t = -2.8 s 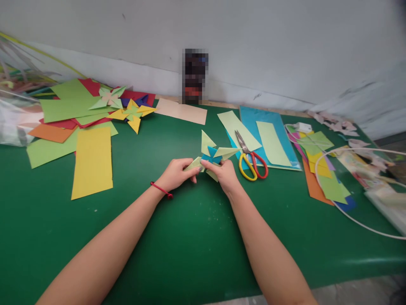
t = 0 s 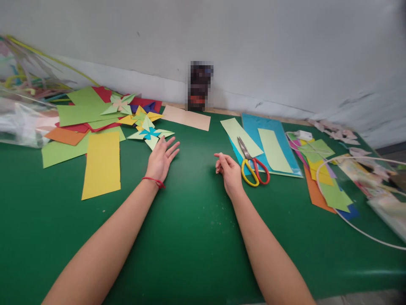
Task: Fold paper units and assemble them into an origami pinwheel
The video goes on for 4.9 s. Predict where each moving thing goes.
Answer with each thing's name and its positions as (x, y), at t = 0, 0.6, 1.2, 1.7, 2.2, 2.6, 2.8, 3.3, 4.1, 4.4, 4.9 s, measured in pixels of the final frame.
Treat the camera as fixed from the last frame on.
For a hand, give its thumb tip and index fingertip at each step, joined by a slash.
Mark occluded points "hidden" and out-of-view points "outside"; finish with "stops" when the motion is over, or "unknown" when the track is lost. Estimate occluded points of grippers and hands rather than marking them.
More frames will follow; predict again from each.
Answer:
light green and blue origami pinwheel: (150, 134) (147, 134) (157, 134) (115, 114) (107, 116) stops
red and yellow handled scissors: (251, 164) (251, 164) (251, 164) (251, 164) (251, 164) (251, 157) (248, 160) (235, 156) (244, 164) (249, 167) (235, 155)
pale green rectangular paper strip: (274, 150) (274, 150) (274, 150) (274, 150) (274, 150) (274, 150) (274, 150) (274, 145) (235, 142) (232, 141) (235, 137)
left hand: (163, 140)/(166, 136) (149, 148)/(140, 148) (151, 150)/(148, 152) (140, 135)/(139, 130) (187, 159)/(187, 151) (190, 165)/(191, 153) (191, 165)/(192, 153) (190, 164)/(192, 154) (240, 184)/(251, 168) (250, 176)/(252, 160) (236, 162)/(240, 158)
right hand: (221, 155)/(215, 155) (219, 155)/(212, 157) (217, 157)/(211, 158) (216, 158)/(210, 159) (237, 157)/(236, 151) (248, 163)/(254, 154) (254, 164)/(258, 158) (271, 168)/(277, 156) (245, 163)/(237, 159) (261, 168)/(259, 156) (267, 161)/(266, 159)

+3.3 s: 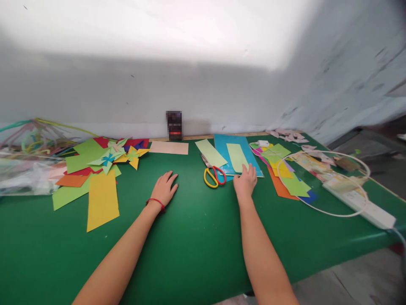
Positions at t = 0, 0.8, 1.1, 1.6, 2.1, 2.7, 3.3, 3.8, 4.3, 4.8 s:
red and yellow handled scissors: (212, 171) (220, 176) (223, 177) (210, 170) (214, 170) (216, 171) (214, 174) hidden hidden hidden
pale green rectangular paper strip: (238, 157) (204, 161) (204, 160) (204, 157) (212, 154) (212, 154) (201, 150) stops
blue paper pack in plastic sleeve: (236, 153) (236, 153) (236, 153) (236, 153) (237, 154) (237, 153) (223, 160) (217, 163) stops
left hand: (177, 185)/(177, 176) (217, 192)/(220, 177) (225, 184)/(224, 172) (212, 176)/(215, 172) (214, 175)/(216, 172) (214, 176)/(217, 173) (202, 167)/(205, 162) (195, 170)/(197, 166) (203, 184)/(200, 185) (205, 192)/(206, 194)
right hand: (240, 175)/(242, 164) (218, 175)/(212, 172) (231, 176)/(228, 167) (237, 170)/(237, 168) (234, 172)/(233, 168) (240, 170)/(234, 164) (229, 177)/(221, 168) (223, 179)/(218, 176) (221, 181)/(216, 177) (219, 177)/(210, 175)

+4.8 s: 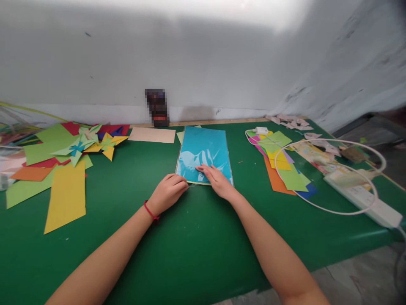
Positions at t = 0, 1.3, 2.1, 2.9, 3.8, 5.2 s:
left hand: (186, 188)/(189, 189) (197, 193)/(197, 195) (211, 194)/(210, 196) (202, 196)/(205, 193) (199, 193)/(202, 189) (198, 191)/(200, 187)
right hand: (204, 171)/(195, 168) (212, 171)/(205, 168) (215, 171)/(208, 165) (210, 179)/(196, 175) (206, 178)/(197, 180) (203, 177)/(198, 172)

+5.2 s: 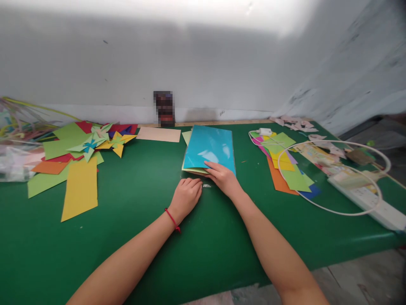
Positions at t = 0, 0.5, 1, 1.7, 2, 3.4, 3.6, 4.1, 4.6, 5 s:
blue paper pack in plastic sleeve: (210, 150) (210, 150) (209, 150) (207, 149) (207, 147) (222, 156) (220, 154) stops
large light green paper sheets: hidden hidden hidden (198, 169) (196, 168) (110, 210) (139, 170) (158, 171) stops
left hand: (202, 187)/(204, 184) (202, 187)/(204, 184) (203, 187)/(205, 184) (206, 173)/(207, 173) (209, 167)/(212, 172) (60, 258)/(72, 245) (113, 208)/(116, 197) (139, 200)/(148, 208) (141, 200)/(148, 203) (142, 200)/(149, 201)
right hand: (207, 175)/(202, 170) (208, 175)/(202, 171) (209, 175)/(202, 173) (213, 170)/(206, 169) (211, 171)/(204, 167) (212, 173)/(207, 166) (208, 178)/(207, 168) (215, 173)/(213, 175) (217, 168)/(214, 159) (208, 176)/(199, 164)

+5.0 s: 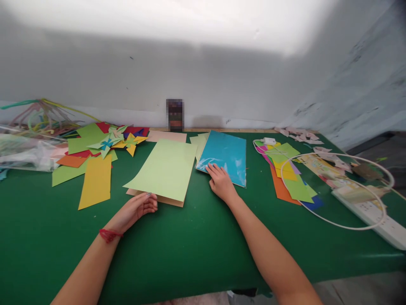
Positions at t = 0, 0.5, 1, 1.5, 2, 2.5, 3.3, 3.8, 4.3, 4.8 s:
blue paper pack in plastic sleeve: (223, 157) (236, 150) (251, 156) stops
large light green paper sheets: (166, 169) (165, 168) (160, 172) (164, 171) (164, 171) (201, 149) (217, 157) (215, 157) (219, 154) (221, 150)
left hand: (151, 195)/(157, 197) (152, 196)/(158, 198) (157, 197)/(158, 205) (150, 192)/(147, 182) (151, 193)/(147, 182) (150, 191)/(148, 181) (150, 191)/(150, 182) (153, 192)/(153, 183) (159, 185)/(162, 179) (194, 160)/(199, 162)
right hand: (212, 179)/(204, 167) (240, 172)/(228, 166) (210, 172)/(211, 167) (197, 175)/(195, 171) (180, 181)/(181, 179) (212, 169)/(212, 164) (235, 171)/(233, 176) (226, 173)/(230, 174) (228, 169)/(233, 168) (229, 167)/(235, 166)

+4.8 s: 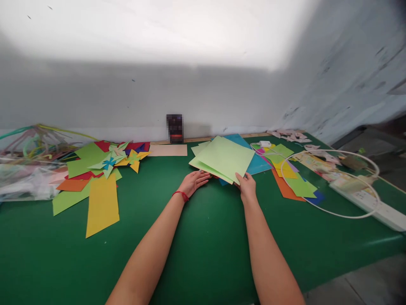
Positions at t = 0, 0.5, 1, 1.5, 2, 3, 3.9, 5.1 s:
pale yellow paper sheet: hidden (212, 174) (203, 166) (206, 168) (193, 183) (165, 200) (178, 192) (192, 189)
left hand: (202, 170)/(206, 172) (208, 168)/(209, 170) (210, 168)/(207, 173) (208, 168)/(207, 172) (175, 191)/(174, 195) (128, 205)/(133, 197) (148, 201)/(156, 206) (166, 213)/(168, 210)
right hand: (235, 173)/(240, 171) (234, 173)/(253, 166) (214, 177)/(211, 173) (220, 175)/(217, 171) (227, 176)/(224, 172) (209, 188)/(201, 185) (201, 201)/(193, 201) (209, 196)/(211, 204)

